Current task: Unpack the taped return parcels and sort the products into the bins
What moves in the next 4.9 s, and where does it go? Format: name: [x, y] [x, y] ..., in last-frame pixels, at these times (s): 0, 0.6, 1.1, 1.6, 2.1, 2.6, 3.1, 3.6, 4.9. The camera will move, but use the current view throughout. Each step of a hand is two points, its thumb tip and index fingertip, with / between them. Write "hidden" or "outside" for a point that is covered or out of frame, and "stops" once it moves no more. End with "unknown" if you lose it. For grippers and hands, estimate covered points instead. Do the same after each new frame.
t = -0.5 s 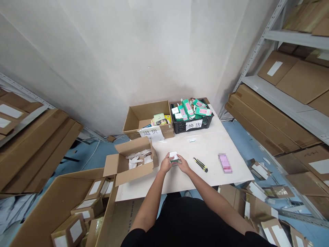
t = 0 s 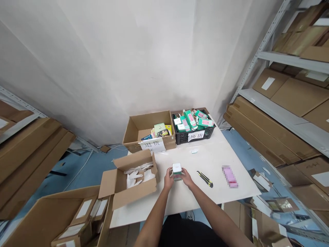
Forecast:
small green and white product box: [177, 172] [178, 144] [198, 116] [198, 115] hidden hidden hidden hidden hidden
open cardboard parcel with white paper scraps: [135, 179] [135, 179] [135, 179] [135, 179] [135, 179] [135, 179] [141, 175] [165, 164] outside
left hand: [176, 175]/[173, 168] [178, 149]/[174, 143] [199, 121]/[193, 116] [199, 119]/[196, 117] [187, 134]/[184, 133] [158, 158]/[157, 150] [128, 197]/[126, 192] [154, 182]/[154, 181] outside
right hand: [179, 175]/[180, 168] [181, 148]/[183, 145] [202, 121]/[202, 117] [201, 117]/[198, 113] [202, 119]/[201, 113] [172, 147]/[172, 138] [154, 187]/[153, 182] [186, 177]/[185, 177] outside

